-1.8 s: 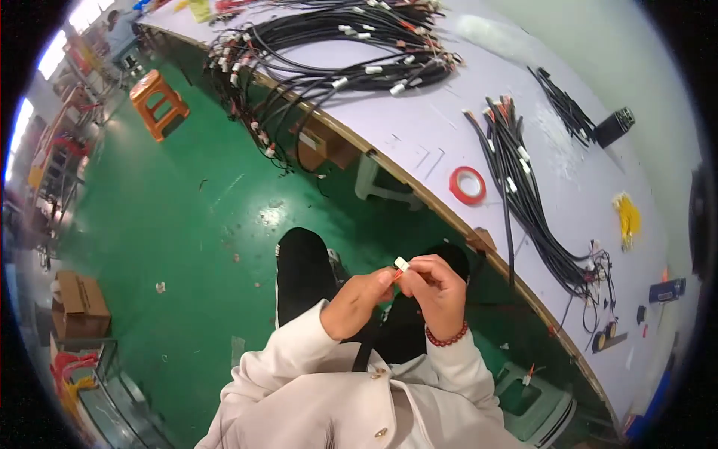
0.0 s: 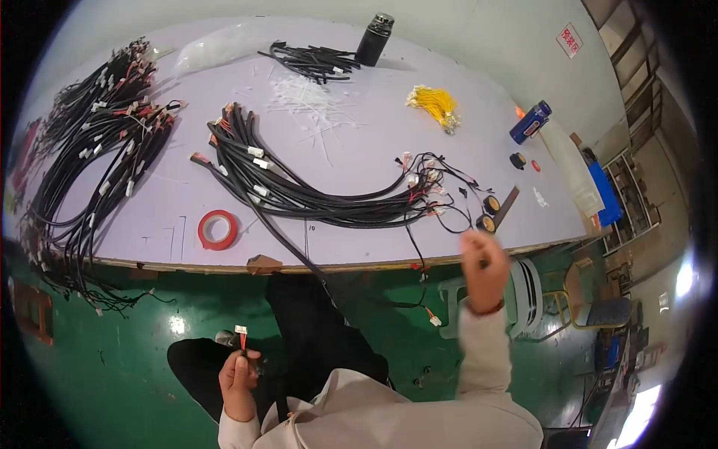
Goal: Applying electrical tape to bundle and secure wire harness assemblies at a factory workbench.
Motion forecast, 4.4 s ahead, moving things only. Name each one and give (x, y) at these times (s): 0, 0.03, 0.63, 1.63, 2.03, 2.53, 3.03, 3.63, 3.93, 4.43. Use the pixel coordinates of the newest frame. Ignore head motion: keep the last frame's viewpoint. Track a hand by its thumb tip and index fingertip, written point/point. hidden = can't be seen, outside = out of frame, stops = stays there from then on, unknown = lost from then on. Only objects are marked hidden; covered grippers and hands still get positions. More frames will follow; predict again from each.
black wire harness with white connectors: (245, 352) (245, 352) (253, 358) (277, 373) (274, 375) (273, 375) (269, 365) (262, 364) (269, 369) (265, 364)
black tape roll: (486, 224) (486, 224) (481, 220) (289, 375) (279, 375) (284, 373) (288, 368) (243, 348) (261, 359) (278, 364)
left hand: (239, 357)/(253, 358) (241, 358)/(254, 357) (251, 367)/(258, 348) (264, 384)/(254, 353) (268, 383)/(253, 351) (268, 382)/(265, 358) (268, 376)/(260, 362) (254, 370)/(273, 372) (262, 373)/(282, 383) (260, 371)/(259, 373)
right hand: (468, 248)/(467, 240) (478, 243)/(479, 232) (484, 233)/(484, 208) (271, 370)/(265, 367) (284, 380)/(261, 357) (289, 381)/(270, 352) (293, 380)/(293, 381) (293, 374)/(279, 361) (276, 370)/(251, 336) (278, 374)/(268, 343)

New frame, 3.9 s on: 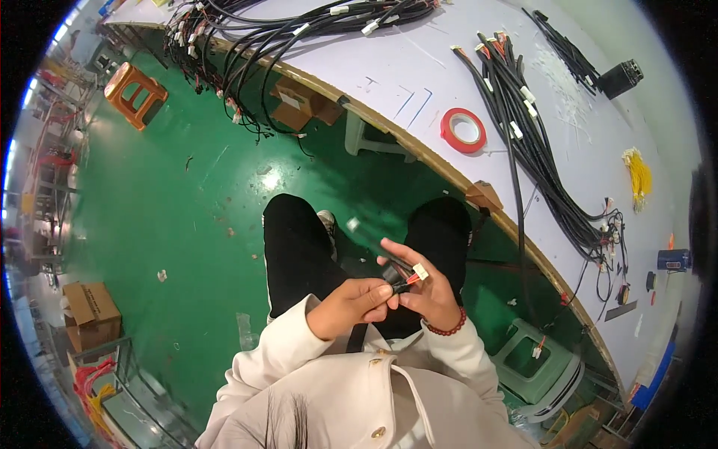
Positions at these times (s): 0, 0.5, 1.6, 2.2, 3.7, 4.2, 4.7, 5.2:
black wire harness with white connectors: (397, 288) (393, 279) (392, 285) (386, 274) (390, 264) (393, 263) (402, 274) (409, 275)
black tape roll: (394, 273) (406, 288) (387, 260) hidden (492, 172) stops
left hand: (388, 287)/(395, 308) (381, 283)/(377, 283) (382, 282)/(387, 304) (372, 274)/(370, 274) (380, 268)/(390, 263) (374, 263)/(363, 231) (395, 286)/(407, 291) (389, 287)/(403, 278)
right hand: (403, 294)/(399, 245) (399, 299)/(409, 262) (396, 292)/(389, 234) (390, 283)/(385, 283) (397, 253)/(395, 235) (428, 252)/(417, 239) (420, 257)/(412, 249) (442, 243)/(433, 236)

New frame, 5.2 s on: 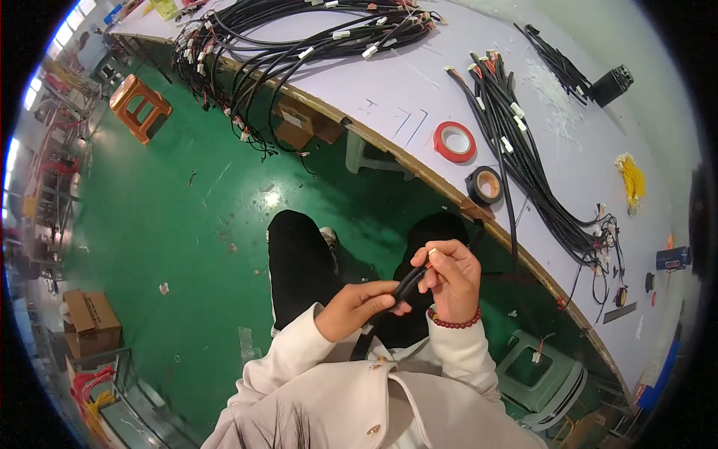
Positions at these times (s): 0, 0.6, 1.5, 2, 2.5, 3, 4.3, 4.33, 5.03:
black wire harness with white connectors: (408, 284) (401, 278) (373, 253) (398, 272) (410, 295) (413, 307) (404, 283) (405, 282) (392, 291)
red tape roll: (454, 141) (454, 141) (442, 265) (413, 293) (399, 286) (403, 284) (407, 310) (407, 309) (393, 277)
left hand: (390, 295)/(403, 287) (396, 292)/(397, 273) (362, 267)/(369, 259) (386, 286)/(393, 277) (393, 308)/(401, 305) (393, 317)/(400, 310) (382, 301)/(384, 282) (381, 301)/(384, 281) (382, 308)/(386, 292)
right hand: (439, 253)/(430, 247) (434, 257)/(425, 253) (461, 278)/(460, 263) (420, 289)/(405, 282) (408, 301)/(391, 271) (405, 317)/(402, 294) (411, 324)/(433, 259) (414, 323)/(436, 259) (402, 307)/(401, 286)

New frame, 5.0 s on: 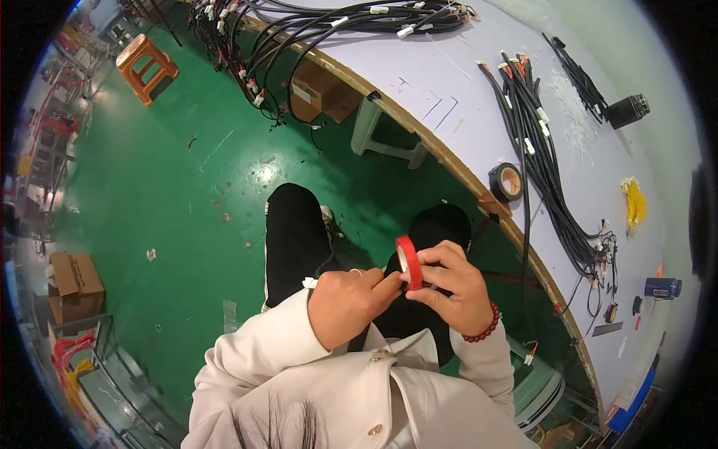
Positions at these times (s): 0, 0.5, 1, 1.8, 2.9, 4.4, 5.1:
black wire harness with white connectors: (402, 277) (401, 288) (400, 289) (397, 286) (388, 258) (370, 244) (419, 242)
red tape roll: (408, 263) (409, 254) (402, 258) (412, 248) (409, 269) (486, 119) (486, 119)
left hand: (389, 294)/(396, 278) (388, 301)/(392, 284) (386, 304)/(392, 285) (381, 299)/(382, 283) (376, 272)/(378, 261) (352, 246)/(382, 250) (406, 258)/(426, 225)
right hand: (411, 294)/(412, 273) (411, 290)/(411, 270) (406, 281)/(406, 268) (401, 281)/(413, 263) (384, 273)/(382, 251) (573, 139)/(575, 142) (495, 256)/(493, 247)

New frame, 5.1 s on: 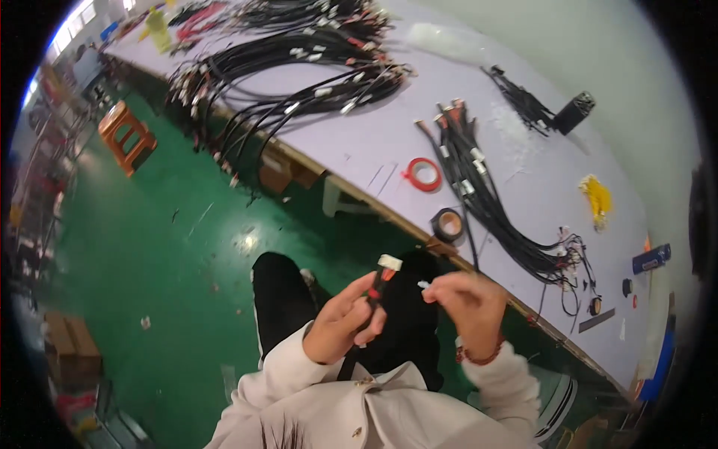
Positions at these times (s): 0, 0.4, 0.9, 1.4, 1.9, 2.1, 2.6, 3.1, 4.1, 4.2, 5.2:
black wire harness with white connectors: (376, 290) (390, 312) (384, 314) (387, 314) (385, 307) (385, 307) (384, 307) (381, 305) (391, 336) (392, 339) (387, 351)
white zip tie: (425, 285) (395, 352) (404, 348) (387, 323) (384, 315) (383, 316) (383, 316) (379, 314) (384, 324) (386, 327) (381, 340)
left hand: (366, 303)/(382, 275) (374, 319)/(401, 319) (369, 323)/(389, 317) (374, 325)/(386, 308) (373, 322)/(381, 299) (370, 322)/(378, 302) (371, 323)/(379, 298) (367, 320)/(375, 299) (372, 340)/(385, 327) (373, 343)/(386, 330) (371, 356)/(376, 346)
right hand: (442, 289)/(438, 282) (401, 331)/(391, 326) (400, 337)/(396, 333) (389, 342)/(392, 332) (386, 330)/(395, 330) (386, 331)/(395, 331) (387, 332)/(393, 332) (385, 327)/(388, 326) (397, 310)/(392, 310) (394, 315)/(388, 316) (384, 331)/(380, 331)

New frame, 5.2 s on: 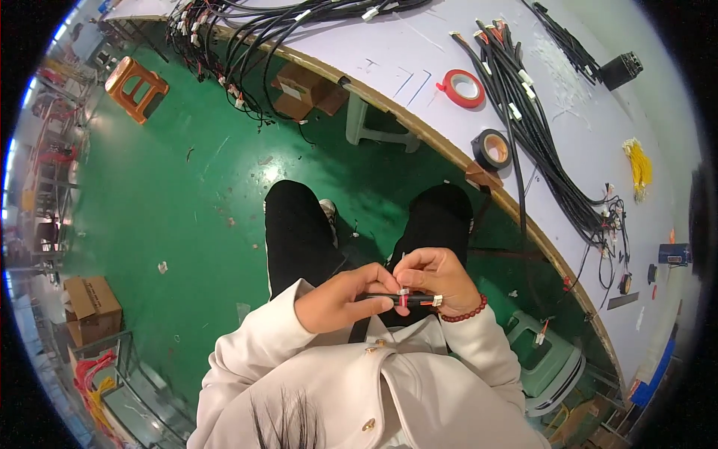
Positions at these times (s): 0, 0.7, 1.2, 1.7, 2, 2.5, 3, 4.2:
black wire harness with white connectors: (408, 300) (410, 295) (406, 295) (409, 293) (409, 302) (406, 298) (407, 299) (355, 267)
white zip tie: (403, 286) (405, 284) (401, 285) (406, 283) (403, 285) (408, 263) (402, 289) hidden
left hand: (388, 305)/(395, 293) (392, 304)/(405, 279) (389, 303)/(401, 280) (394, 300)/(403, 285) (393, 303)/(403, 296) (390, 300)/(401, 286) (391, 296)/(402, 289) (333, 266)/(339, 248)
right hand: (407, 275)/(401, 275) (409, 267)/(412, 271) (404, 265)/(406, 270) (410, 259)/(414, 262) (407, 263)/(408, 268) (420, 262)/(403, 257) (411, 255)/(404, 252) (361, 274)/(362, 262)

